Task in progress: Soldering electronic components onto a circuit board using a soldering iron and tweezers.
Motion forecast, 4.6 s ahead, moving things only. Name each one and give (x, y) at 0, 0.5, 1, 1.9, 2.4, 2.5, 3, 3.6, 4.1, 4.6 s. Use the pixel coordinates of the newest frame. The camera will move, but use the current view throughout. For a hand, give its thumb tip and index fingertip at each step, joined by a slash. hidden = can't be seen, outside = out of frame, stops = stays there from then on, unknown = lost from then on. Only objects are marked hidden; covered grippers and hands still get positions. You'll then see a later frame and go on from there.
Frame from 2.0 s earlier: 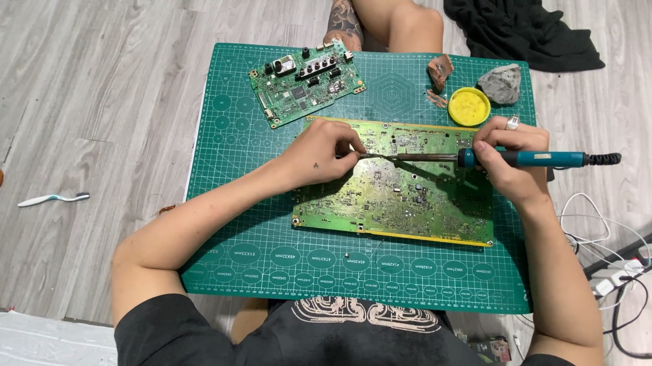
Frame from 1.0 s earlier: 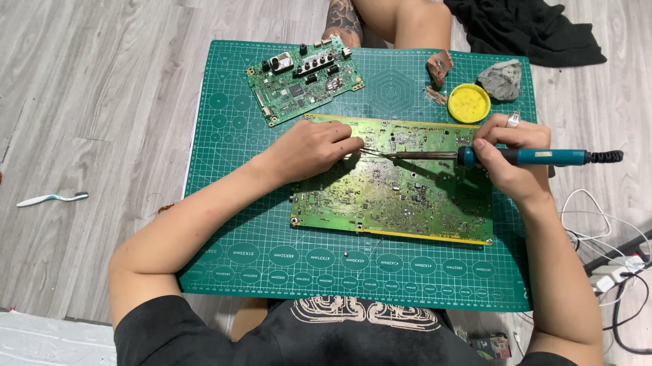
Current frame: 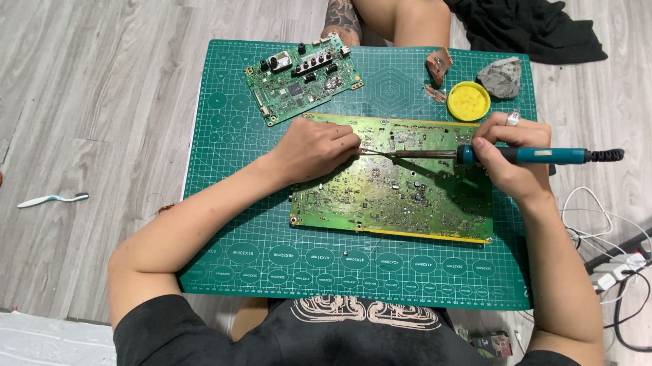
left hand: (358, 142)/(346, 146) (356, 143)/(347, 145) (350, 151)/(348, 153) (354, 143)/(358, 141) (358, 149)/(356, 150) (358, 149)/(356, 149) (358, 152)/(358, 152) stops

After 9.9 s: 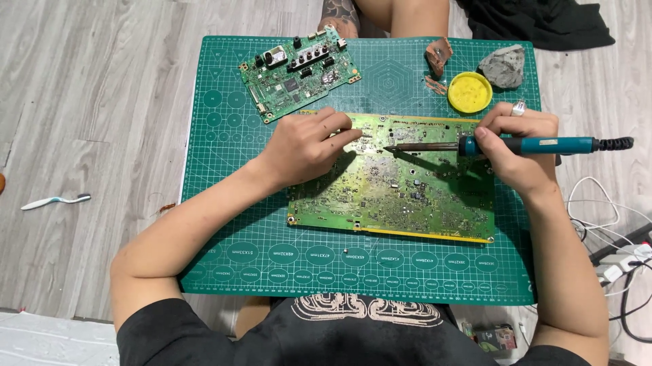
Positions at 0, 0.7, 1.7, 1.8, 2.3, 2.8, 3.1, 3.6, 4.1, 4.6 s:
teal-handled soldering iron: (470, 145) (469, 145) (469, 146) (469, 146) (469, 147) (469, 149) (465, 162) (457, 166) (459, 167) (454, 171)
metal tweezers: (348, 130) (364, 135) (364, 150) stops
left hand: (348, 133)/(354, 132) (346, 131)/(358, 134) (343, 144)/(357, 142) (345, 146)/(354, 144) (347, 149)/(352, 143) (344, 144)/(354, 136) (348, 142)/(360, 135) stops
right hand: (478, 133)/(477, 142) (480, 133)/(480, 143) (477, 133)/(478, 143) (477, 133)/(478, 142) (477, 135)/(478, 143) (478, 136)/(477, 142) (477, 157)/(480, 164) (465, 159)/(473, 167) (469, 163)/(476, 168) (460, 165)/(473, 173)

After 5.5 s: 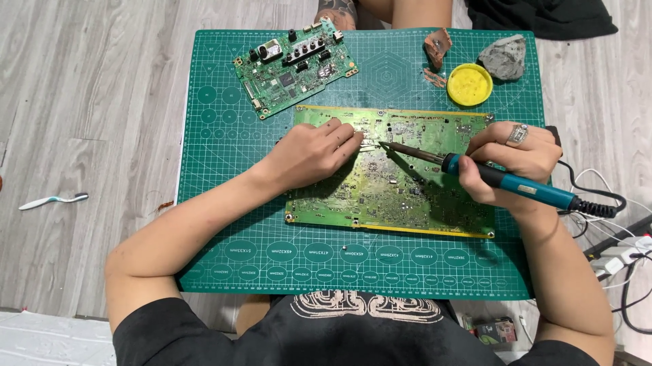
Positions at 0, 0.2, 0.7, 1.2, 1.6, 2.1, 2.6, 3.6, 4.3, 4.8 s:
metal tweezers: (365, 142) (366, 143) (366, 147) (367, 148) (363, 148) (364, 146) (362, 144) (373, 154) (369, 146) (368, 145)
left hand: (350, 140)/(356, 131) (348, 140)/(358, 132) (348, 142)/(360, 133) (350, 140)/(358, 135) (351, 142)/(348, 136) (356, 142)/(351, 137) (358, 140)/(346, 137) (355, 152)/(366, 146) (347, 148)/(362, 137) (345, 147)/(361, 138)

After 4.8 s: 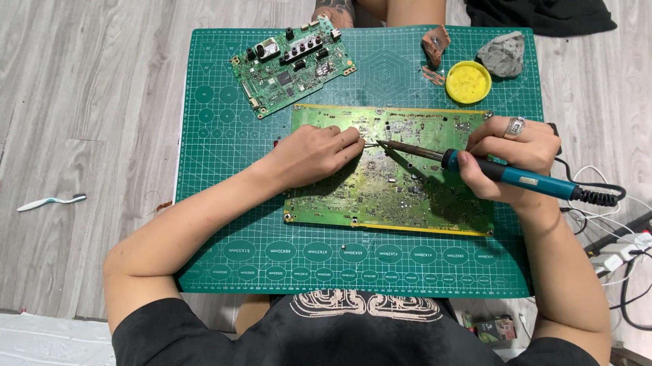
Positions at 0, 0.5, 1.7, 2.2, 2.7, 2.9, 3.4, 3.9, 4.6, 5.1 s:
teal-handled soldering iron: (452, 160) (451, 159) (469, 147) (496, 127) (496, 126) (495, 126) (489, 128) (457, 167) (451, 175) (452, 171)
metal tweezers: (367, 144) (366, 145) (366, 149) (376, 142) (353, 127) (345, 128) (350, 113) (330, 122) (343, 129) (348, 133)
left hand: (344, 146)/(359, 137) (346, 145)/(358, 143) (345, 142)/(359, 143) (351, 152)/(368, 140) (338, 110)/(343, 106) (331, 104)/(334, 104) (323, 105)/(337, 95) (312, 97)/(313, 97) (324, 110)/(321, 113) (326, 113)/(318, 118)
right hand: (461, 154)/(476, 162) (461, 155)/(476, 163) (481, 139)/(479, 142) (514, 109)/(505, 123) (515, 107)/(506, 124) (512, 107)/(505, 124) (506, 112)/(500, 127) (467, 156)/(470, 166) (460, 172)/(469, 172) (460, 167)/(471, 172)

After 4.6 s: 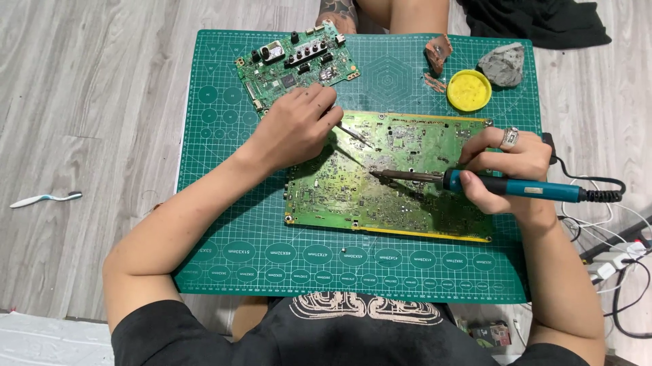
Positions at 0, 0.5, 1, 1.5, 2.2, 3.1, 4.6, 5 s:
teal-handled soldering iron: (454, 180) (455, 176) (460, 177) (464, 169) (469, 153) (474, 151) stops
metal tweezers: (347, 132) (352, 136) (352, 134) (352, 129) (348, 125) (352, 127) (287, 50) (269, 49)
left hand: (329, 112)/(326, 115) (330, 116)/(323, 120) (330, 117)/(325, 119) (330, 111)/(327, 115) (326, 107)/(323, 109) (334, 105)/(328, 107) (276, 67)/(275, 53) (264, 59)/(261, 42)
right hand: (463, 177)/(471, 178) (463, 172)/(473, 178) (468, 175)/(476, 179) (473, 163)/(482, 172) (477, 138)/(482, 154) (485, 135)/(481, 147) (486, 130)/(481, 141) (484, 132)/(481, 141)

